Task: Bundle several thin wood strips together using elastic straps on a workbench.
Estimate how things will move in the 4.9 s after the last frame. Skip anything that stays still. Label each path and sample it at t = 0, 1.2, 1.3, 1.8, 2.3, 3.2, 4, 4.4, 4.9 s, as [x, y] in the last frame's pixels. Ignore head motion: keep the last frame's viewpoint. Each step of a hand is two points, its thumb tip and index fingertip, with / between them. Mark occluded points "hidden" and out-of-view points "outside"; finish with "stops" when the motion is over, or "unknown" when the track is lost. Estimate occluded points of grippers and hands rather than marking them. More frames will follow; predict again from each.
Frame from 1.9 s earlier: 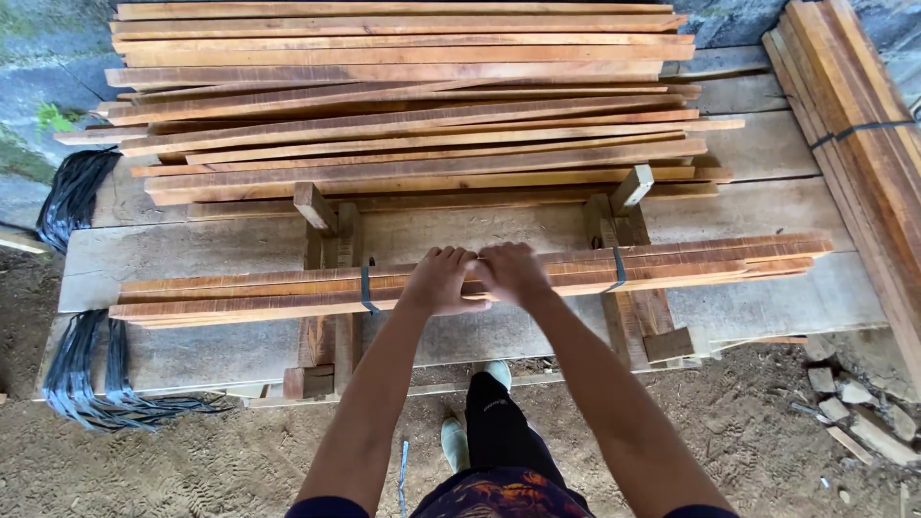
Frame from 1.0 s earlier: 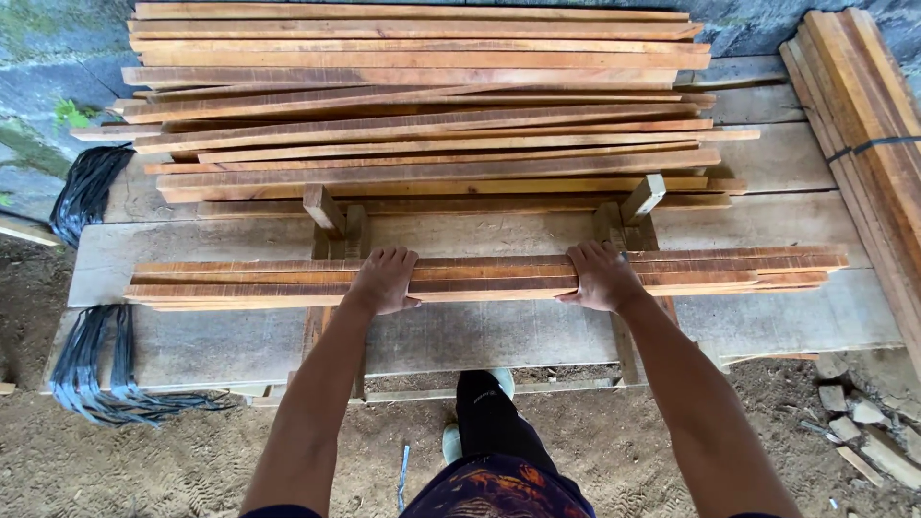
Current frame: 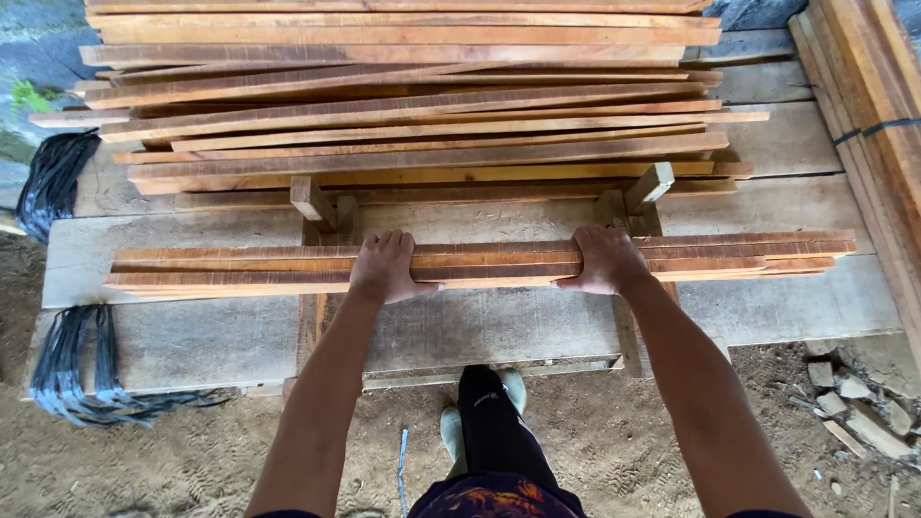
strapped bundle of thin wood strips: [486, 263] [501, 275] [511, 273] [494, 265] [499, 266] [487, 272] [476, 270] [472, 266] [480, 266]
left hand: [433, 289]/[405, 252] [594, 299]/[570, 245] [646, 294]/[626, 227] [648, 289]/[647, 241] [658, 282]/[651, 240] [478, 295]/[491, 243] [408, 299]/[378, 248] [410, 293]/[383, 249] [412, 292]/[381, 248]
right hand: [563, 288]/[581, 249] [618, 306]/[598, 237] [656, 304]/[644, 233] [707, 284]/[707, 242] [714, 283]/[714, 245] [609, 305]/[626, 238] [534, 287]/[539, 246] [532, 286]/[538, 240] [527, 290]/[541, 247]

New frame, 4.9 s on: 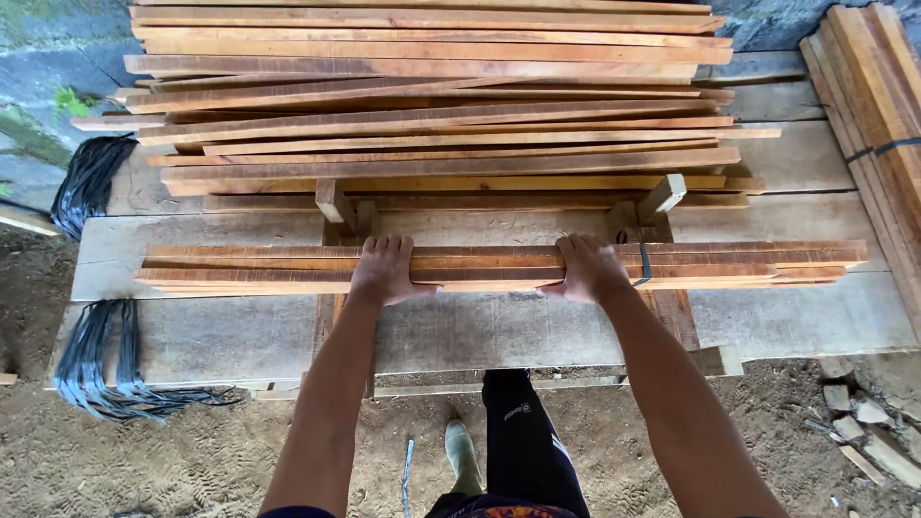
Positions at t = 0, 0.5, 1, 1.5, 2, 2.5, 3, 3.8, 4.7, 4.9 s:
strapped bundle of thin wood strips: [501, 268] [497, 287] [503, 281] [497, 265] [492, 272] [494, 268] [494, 247] [502, 240] [495, 240] [492, 238]
left hand: [433, 291]/[405, 248] [436, 320]/[402, 278] [436, 281]/[419, 253] [458, 245]/[447, 247] [458, 292]/[448, 244] [423, 280]/[448, 249] [417, 280]/[445, 229] [423, 260]/[429, 209] [426, 259]/[414, 218] [426, 255]/[415, 217]
right hand: [546, 292]/[561, 251] [548, 312]/[564, 269] [541, 275]/[558, 249] [533, 245]/[558, 239] [530, 283]/[546, 231] [576, 286]/[559, 244] [584, 273]/[565, 226] [594, 261]/[573, 213] [486, 267]/[498, 213] [488, 264]/[497, 211]

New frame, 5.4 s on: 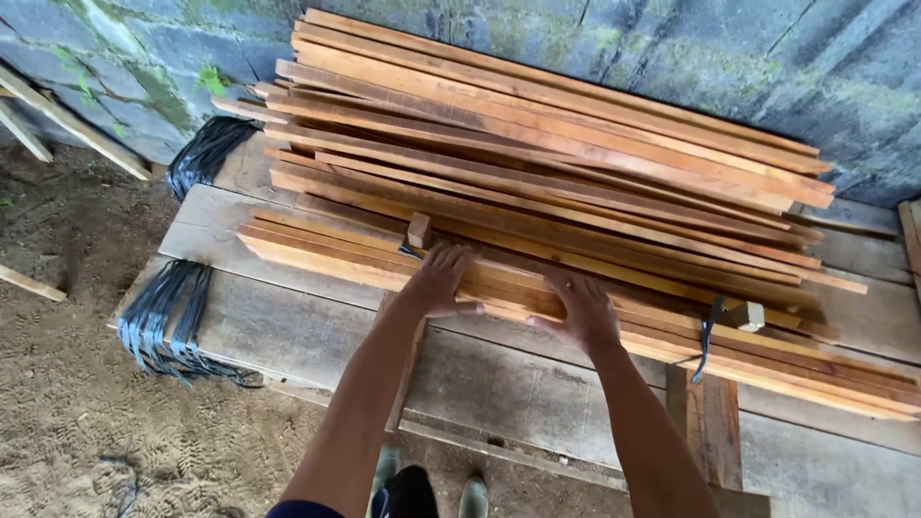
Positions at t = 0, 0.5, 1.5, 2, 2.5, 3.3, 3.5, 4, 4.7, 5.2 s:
strapped bundle of thin wood strips: [535, 299] [555, 298] [553, 283] [554, 280] [554, 281] [556, 305] [555, 307] [564, 312] [557, 307] [556, 304]
left hand: [482, 313]/[479, 256] [377, 273]/[386, 244] [276, 211]/[297, 201] [270, 209]/[290, 205] [275, 206]/[289, 204] [359, 241]/[350, 214] [373, 246]/[370, 221] [448, 303]/[451, 269] [516, 322]/[524, 269] [520, 317]/[517, 273]
right hand: [527, 324]/[544, 278] [483, 305]/[504, 252] [322, 259]/[349, 206] [314, 256]/[354, 217] [328, 252]/[349, 216] [377, 276]/[368, 238] [408, 281]/[395, 244] [565, 345]/[557, 292] [599, 350]/[619, 304] [600, 343]/[620, 301]

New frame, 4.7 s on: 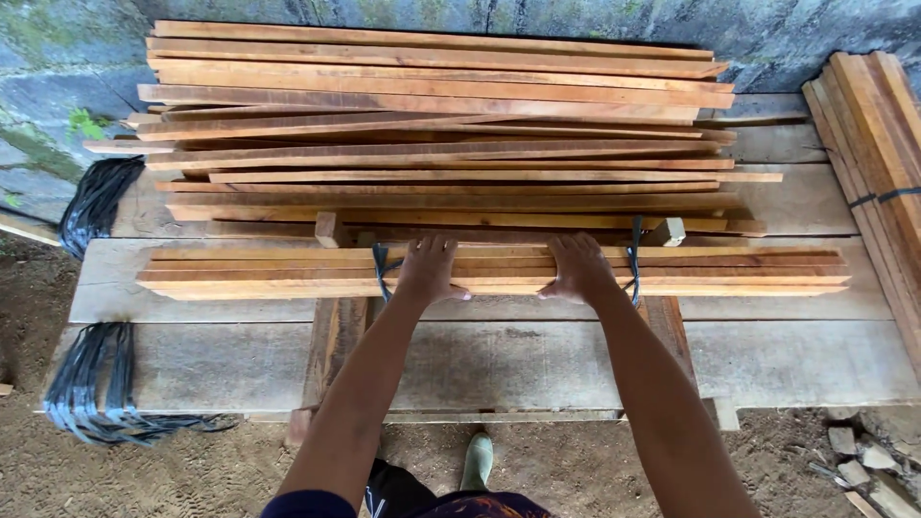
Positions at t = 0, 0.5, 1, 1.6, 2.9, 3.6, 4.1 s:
strapped bundle of thin wood strips: [495, 270] [491, 269] [496, 279] [500, 313] [500, 287] stops
left hand: [460, 296]/[453, 243] [462, 291]/[448, 249] [463, 302]/[447, 259] [466, 335]/[448, 289] [453, 285]/[448, 256] stops
right hand: [544, 300]/[552, 250] [541, 294]/[550, 248] [546, 303]/[552, 259] [541, 344]/[546, 286] [549, 290]/[565, 253] [549, 287]/[566, 253] [543, 281]/[567, 260]

